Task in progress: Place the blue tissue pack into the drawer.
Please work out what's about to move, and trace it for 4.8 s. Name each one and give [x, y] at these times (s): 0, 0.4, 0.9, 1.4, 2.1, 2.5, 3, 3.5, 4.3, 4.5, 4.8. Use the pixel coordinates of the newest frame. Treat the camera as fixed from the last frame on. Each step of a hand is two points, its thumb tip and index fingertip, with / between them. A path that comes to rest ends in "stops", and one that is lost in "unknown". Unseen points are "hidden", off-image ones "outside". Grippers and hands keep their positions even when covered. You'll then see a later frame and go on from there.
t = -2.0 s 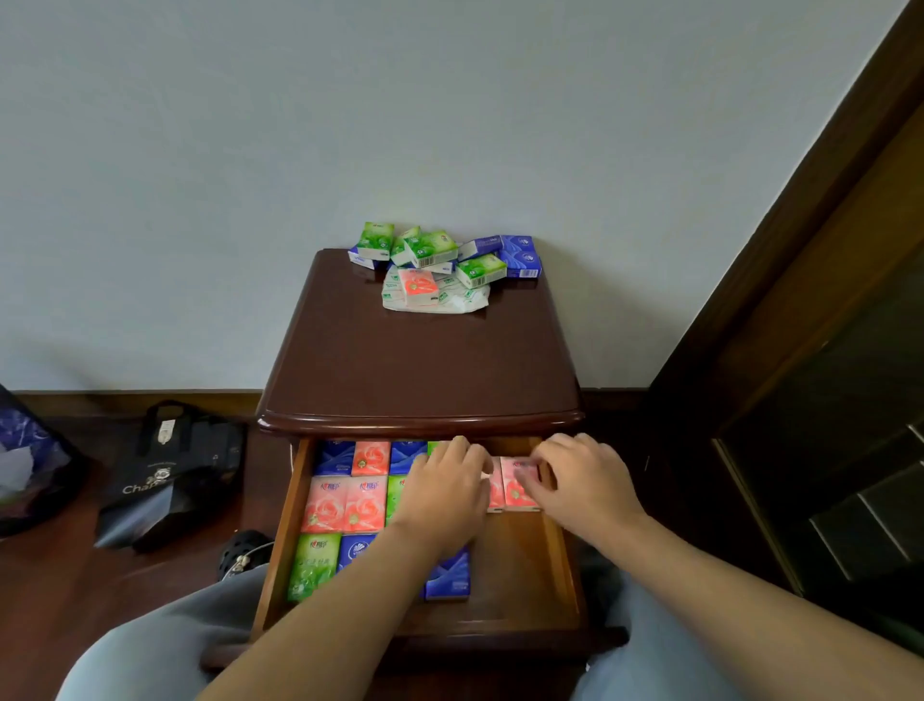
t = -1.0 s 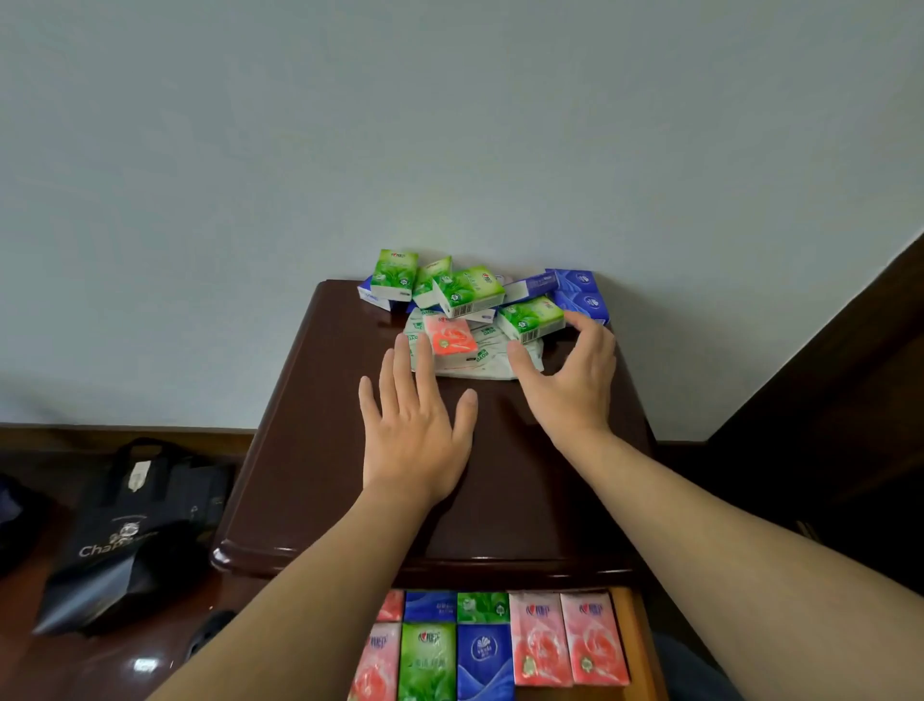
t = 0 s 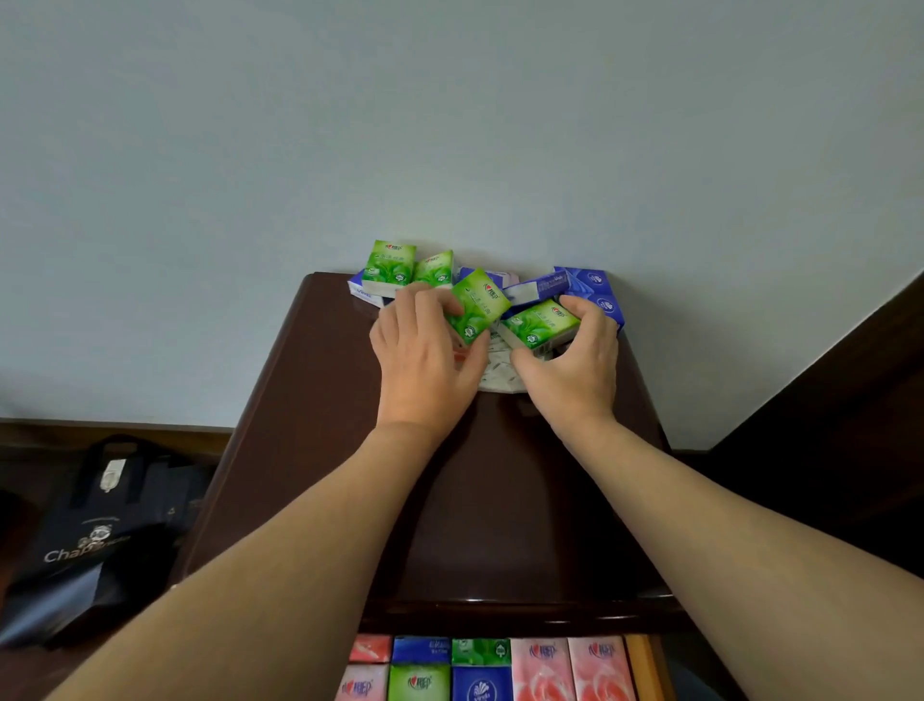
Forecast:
green tissue pack: [541, 325] [584, 370] outside outside outside outside outside outside outside outside outside
green tissue pack: [475, 304] [426, 442] outside outside outside outside outside outside outside outside outside
left hand: [479, 337]/[448, 314] [439, 482]/[408, 435] outside outside outside outside outside outside outside outside outside
right hand: [515, 347]/[563, 298] [562, 396]/[586, 349] outside outside outside outside outside outside outside outside outside

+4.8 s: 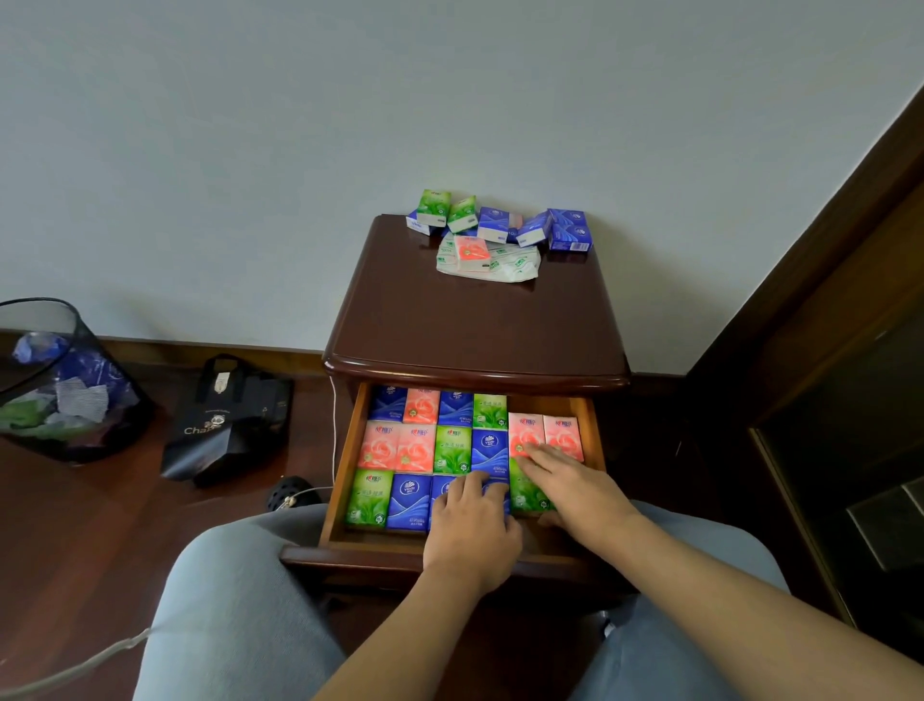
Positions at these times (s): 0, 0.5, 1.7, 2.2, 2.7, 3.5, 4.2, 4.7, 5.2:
green tissue pack: [525, 487] [525, 452] [525, 415] stops
green tissue pack: [561, 478] [564, 441] [560, 415] stops
pink tissue pack: [525, 432] [526, 412] hidden hidden hidden hidden hidden hidden hidden
pink tissue pack: [563, 435] [560, 413] hidden hidden hidden hidden hidden hidden hidden
pink tissue pack: [472, 250] [472, 250] [472, 250] [472, 250] [472, 250] [472, 250] [485, 253] [482, 330] [444, 459]
blue tissue pack: [569, 237] [569, 237] [569, 237] [569, 237] [569, 237] [570, 235] [580, 254] [586, 321] [542, 473]
left hand: [512, 512]/[503, 482] [512, 514]/[502, 480] [495, 512]/[501, 462] [473, 430]/[473, 394] [471, 340]/[436, 308] [495, 267]/[487, 249] [485, 268]/[478, 252] [493, 353]/[473, 299] [467, 483]/[428, 433]
right hand: [544, 507]/[515, 445] [540, 467]/[533, 422] [542, 452]/[537, 440] [519, 401]/[512, 399] [542, 320]/[550, 313] [551, 249]/[574, 233] [569, 259]/[598, 242] [553, 310]/[587, 294] [526, 464]/[543, 458]

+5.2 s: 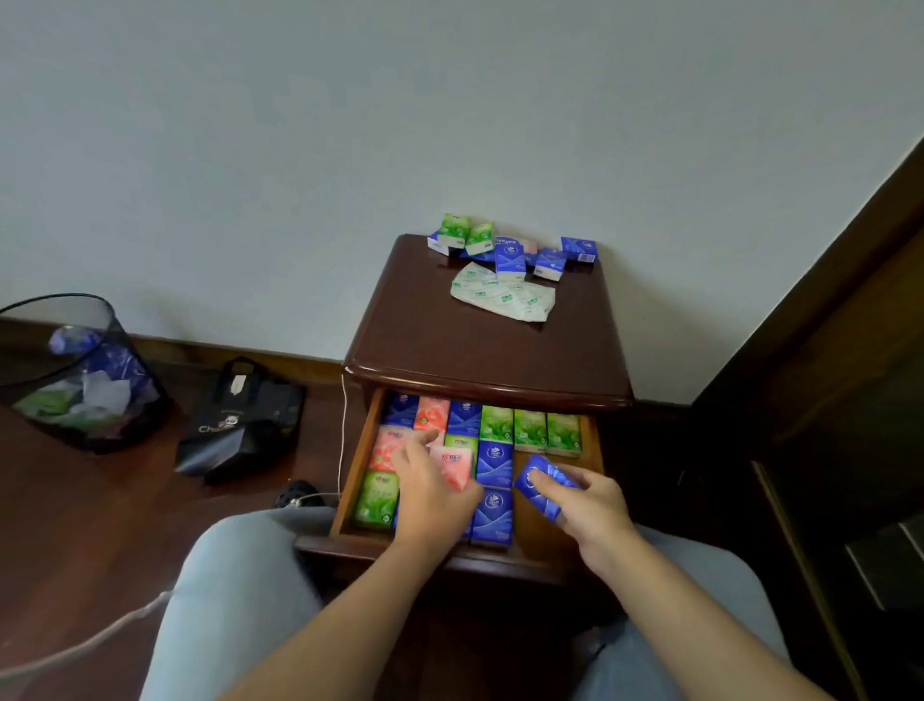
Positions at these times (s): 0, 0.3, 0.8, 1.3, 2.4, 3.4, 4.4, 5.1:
pink tissue pack: [452, 465] [457, 480] [472, 479] [467, 472] [566, 478] [564, 473] stops
blue tissue pack: [544, 486] [547, 498] [531, 476] [530, 468] stops
blue tissue pack: [549, 263] [549, 263] [549, 263] [549, 263] [549, 263] [549, 263] [550, 261] [582, 311]
left hand: [473, 489]/[438, 440] [478, 497]/[459, 454] [498, 501]/[474, 444] [483, 484]/[470, 444] [521, 491]/[537, 460] [529, 488]/[542, 455] [489, 341]/[477, 322] [491, 326]/[473, 308]
right hand: [529, 476]/[546, 471] [543, 481]/[556, 488] [538, 484]/[551, 481] [533, 484]/[549, 474] [555, 500]/[570, 462] [559, 491]/[567, 466] [547, 276]/[541, 261] [578, 332]/[593, 310]

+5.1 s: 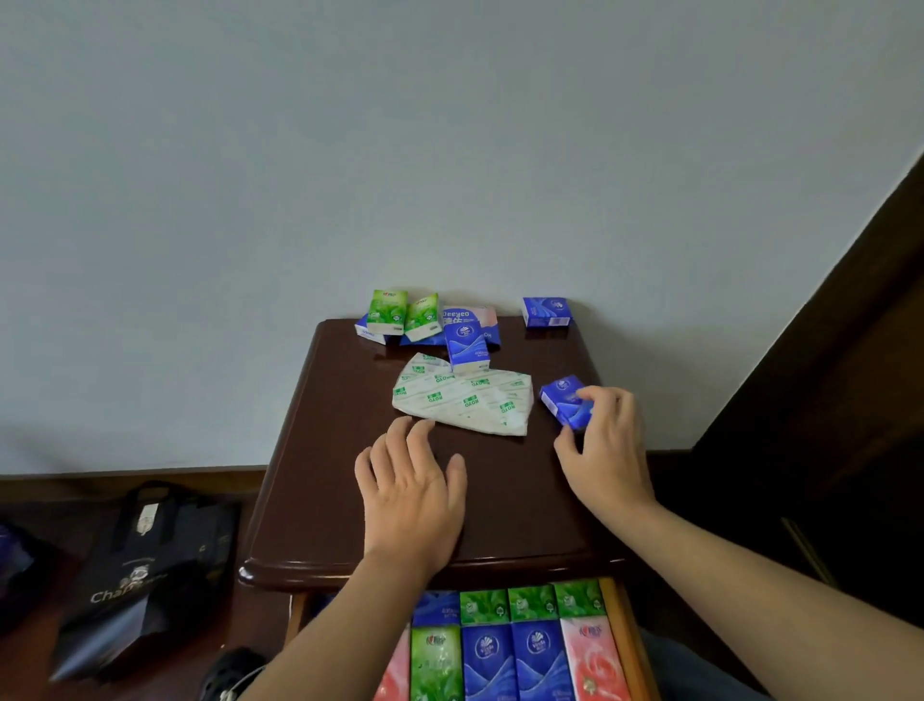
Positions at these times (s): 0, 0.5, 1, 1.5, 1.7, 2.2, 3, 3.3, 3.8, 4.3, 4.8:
blue tissue pack: [567, 402] [560, 401] [560, 401] [579, 538] outside outside outside stops
blue tissue pack: [466, 347] [470, 330] [490, 341] [440, 660] outside outside outside outside outside outside outside
left hand: [451, 459]/[423, 430] [492, 349]/[448, 330] [506, 369]/[459, 312] [490, 683]/[428, 642] outside outside outside outside outside outside outside
right hand: [569, 436]/[584, 404] [556, 425]/[566, 395] [557, 421]/[573, 389] [590, 541]/[584, 510] outside/[561, 677] outside outside outside outside/[600, 700] outside/[594, 685] outside

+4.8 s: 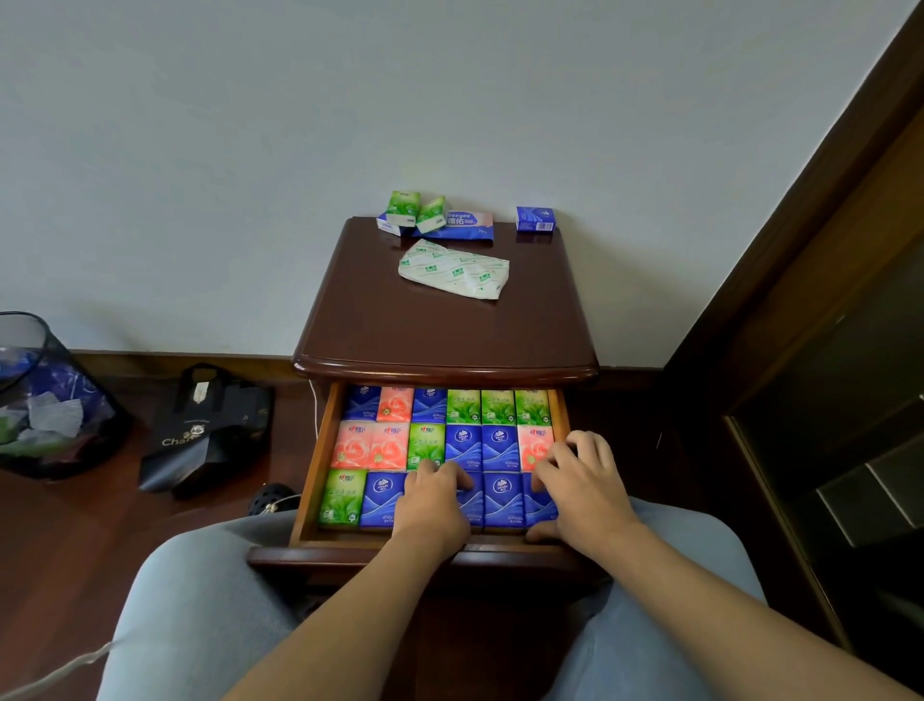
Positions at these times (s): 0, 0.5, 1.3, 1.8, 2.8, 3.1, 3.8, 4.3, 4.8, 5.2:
green tissue pack: [432, 214] [432, 214] [432, 214] [433, 211] [452, 256] [451, 253] [449, 252] [419, 309] [384, 424] [363, 414]
green tissue pack: [403, 207] [403, 207] [403, 207] [403, 207] [403, 207] [405, 203] [381, 227] [309, 363] [296, 430] [301, 430]
left hand: [459, 518]/[468, 478] [461, 519]/[469, 479] [389, 326]/[352, 301] [396, 293]/[370, 266] [390, 245]/[371, 223] [408, 219]/[403, 199] [383, 249]/[364, 217] [317, 387]/[275, 353] [309, 456]/[268, 425] [321, 458]/[265, 419]
right hand: [518, 524]/[534, 467] [505, 527]/[506, 484] [439, 272]/[449, 264] [432, 207]/[463, 220] [462, 254]/[468, 249] [459, 251]/[467, 246] [458, 250]/[465, 247] [429, 315]/[432, 306] [381, 435]/[394, 424] [363, 421]/[370, 417]

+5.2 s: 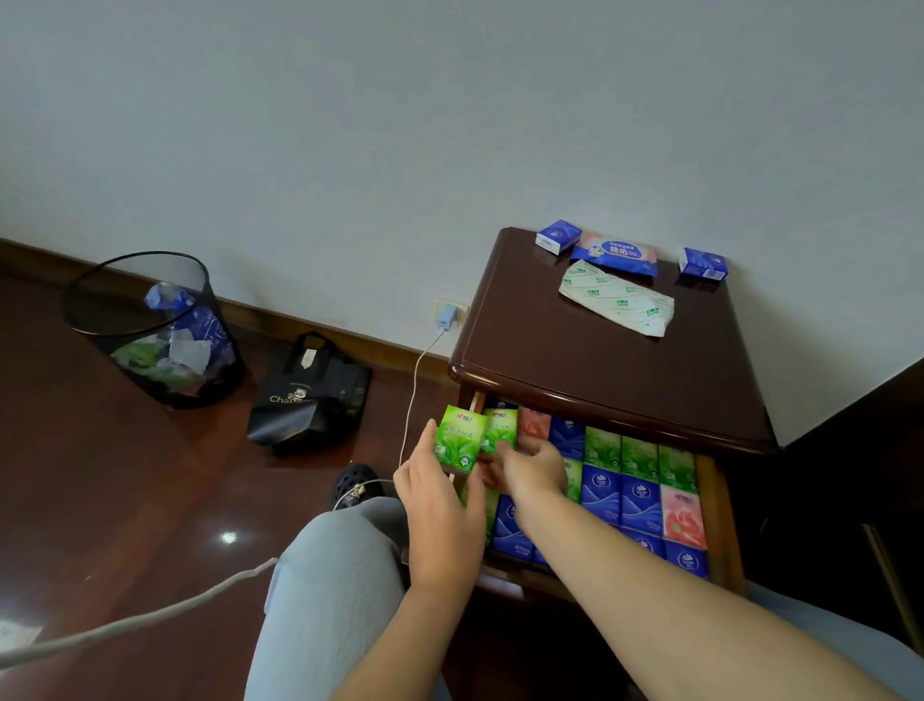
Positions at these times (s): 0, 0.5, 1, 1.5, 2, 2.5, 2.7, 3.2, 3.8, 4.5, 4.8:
green tissue pack: [500, 431] [498, 429] [497, 427] [496, 429] [495, 429] [533, 427] [550, 426] stops
green tissue pack: [459, 438] [489, 439] [539, 452] [529, 445] [528, 443] [534, 459] stops
blue tissue pack: [703, 263] [703, 263] [703, 263] [703, 263] [703, 263] [703, 263] [703, 263] [703, 263] [687, 263] [626, 286] [623, 287]
left hand: [476, 472]/[436, 421] [498, 484]/[457, 422] [505, 493]/[514, 430] [501, 492]/[508, 429] [502, 491]/[509, 429] [572, 379]/[558, 349] [586, 367]/[550, 318] [605, 324]/[582, 275] [596, 303]/[573, 269] [568, 246]/[556, 216] [551, 262]/[532, 231]
right hand: [503, 439]/[511, 437] [480, 445]/[500, 432] [545, 445]/[557, 443] [540, 439]/[556, 433] [540, 438]/[554, 431] [648, 381]/[657, 423] [690, 377]/[697, 369] [688, 285]/[712, 266] [677, 277]/[702, 267] [614, 301]/[630, 277] [613, 301]/[636, 278]

